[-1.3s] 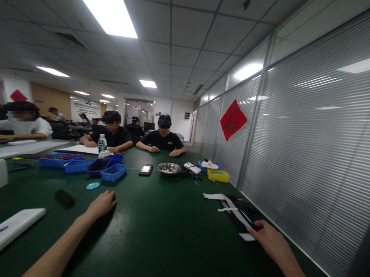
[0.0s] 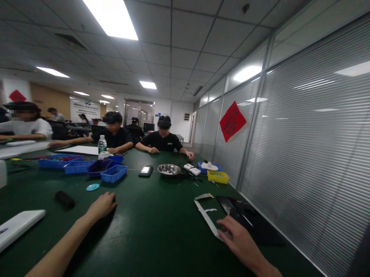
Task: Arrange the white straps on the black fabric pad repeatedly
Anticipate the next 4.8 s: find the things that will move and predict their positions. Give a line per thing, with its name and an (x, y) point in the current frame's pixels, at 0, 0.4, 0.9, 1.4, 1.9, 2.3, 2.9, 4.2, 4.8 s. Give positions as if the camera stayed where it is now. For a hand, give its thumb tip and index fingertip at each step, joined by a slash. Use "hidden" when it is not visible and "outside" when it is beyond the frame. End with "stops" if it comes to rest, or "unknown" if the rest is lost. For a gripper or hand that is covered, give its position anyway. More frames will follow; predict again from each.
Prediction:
white E-shaped strap: (205, 215) (204, 214) (204, 214) (204, 214) (204, 214) (204, 214) (204, 214) (209, 208) (163, 201)
black rectangular pad: (249, 220) (241, 217) (241, 218) (237, 202) (179, 212) (169, 222) (165, 224) stops
left hand: (115, 202)/(114, 201) (115, 202)/(114, 200) (116, 202)/(114, 201) (116, 202)/(114, 200) (115, 202)/(114, 201) (115, 202)/(114, 201) (115, 202)/(114, 201) (116, 202)/(115, 200) (136, 186)/(144, 193)
right hand: (221, 228)/(216, 223) (248, 208)/(251, 211) (249, 209)/(251, 215) (246, 196)/(247, 200) (182, 194)/(181, 193) (169, 206)/(168, 205) (166, 207)/(164, 206) (224, 226)/(223, 228) (190, 207)/(188, 210)

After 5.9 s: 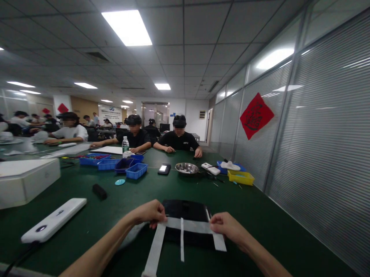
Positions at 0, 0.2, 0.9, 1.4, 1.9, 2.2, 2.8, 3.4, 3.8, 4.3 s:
left hand: (167, 220)/(162, 222) (168, 222)/(163, 223) (166, 222)/(164, 222) (165, 222)/(165, 223) (165, 223)/(164, 222) (169, 224)/(179, 228) (172, 227)/(179, 230) (172, 227)/(179, 228) (171, 227)/(179, 227) (170, 226)/(180, 226)
right hand: (212, 226)/(209, 226) (211, 225)/(208, 226) (209, 226)/(207, 227) (208, 227)/(207, 228) (209, 229)/(208, 228) (210, 229)/(207, 228) (192, 234)/(179, 233) (195, 254)/(179, 239) (190, 240)/(183, 244) (206, 230)/(204, 234)

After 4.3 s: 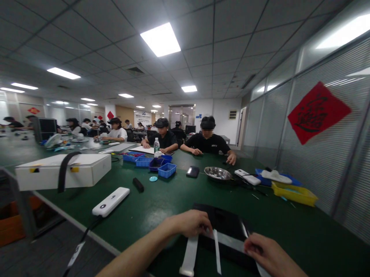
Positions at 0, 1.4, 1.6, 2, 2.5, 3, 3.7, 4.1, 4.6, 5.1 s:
left hand: (204, 233)/(215, 236) (204, 232)/(221, 240) (203, 232)/(221, 239) (203, 231)/(221, 239) (199, 230)/(212, 236) (189, 211)/(195, 214) (168, 195)/(169, 195) (171, 197)/(171, 195) stops

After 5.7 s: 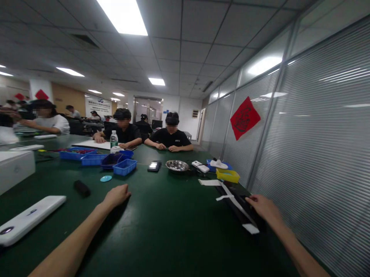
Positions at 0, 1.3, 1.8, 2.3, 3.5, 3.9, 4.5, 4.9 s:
white E-shaped strap: (230, 196) (249, 212) (238, 192) (228, 172) (212, 200) stops
black rectangular pad: (238, 205) (259, 220) (259, 220) (259, 220) (259, 220) (256, 220) (250, 204) (187, 220)
right hand: (247, 197)/(248, 200) (272, 228)/(279, 235) unknown

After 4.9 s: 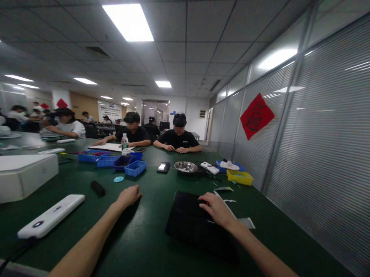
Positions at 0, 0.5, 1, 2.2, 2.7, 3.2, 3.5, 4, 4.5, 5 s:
white E-shaped strap: (224, 202) (224, 202) (224, 202) (225, 202) (210, 199) (193, 195) (180, 193) (182, 217) (182, 222) (182, 223)
black rectangular pad: (198, 222) (186, 221) stops
left hand: (141, 193)/(138, 194) (141, 194)/(138, 194) (141, 194)/(138, 194) (140, 193)/(138, 192) (140, 193)/(138, 191) (150, 184)/(151, 188) (160, 186)/(161, 197) (164, 213)/(168, 211) (166, 221)/(169, 215) (165, 221)/(169, 216)
right hand: (201, 204)/(197, 200) (187, 205)/(184, 203) (187, 204)/(184, 202) (237, 217)/(237, 212) unknown

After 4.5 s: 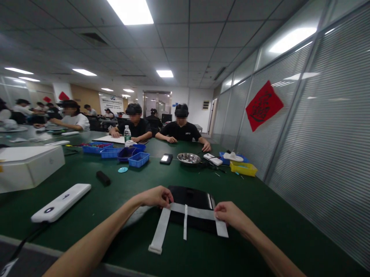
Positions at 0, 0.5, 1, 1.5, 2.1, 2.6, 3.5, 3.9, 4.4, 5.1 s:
left hand: (170, 209)/(173, 204) (169, 209)/(173, 205) (169, 209)/(175, 204) (176, 211)/(184, 215) (178, 211)/(183, 214) (179, 212)/(183, 214) (178, 212)/(181, 212) (178, 212)/(181, 212) (177, 211)/(180, 212) (170, 195)/(172, 196)
right hand: (216, 213)/(213, 214) (214, 216)/(212, 215) (214, 217)/(212, 215) (205, 213)/(199, 215) (195, 228)/(182, 219) (199, 237)/(183, 223) (187, 222)/(184, 223) (197, 216)/(196, 222) (209, 216)/(208, 225) (199, 201)/(195, 196)

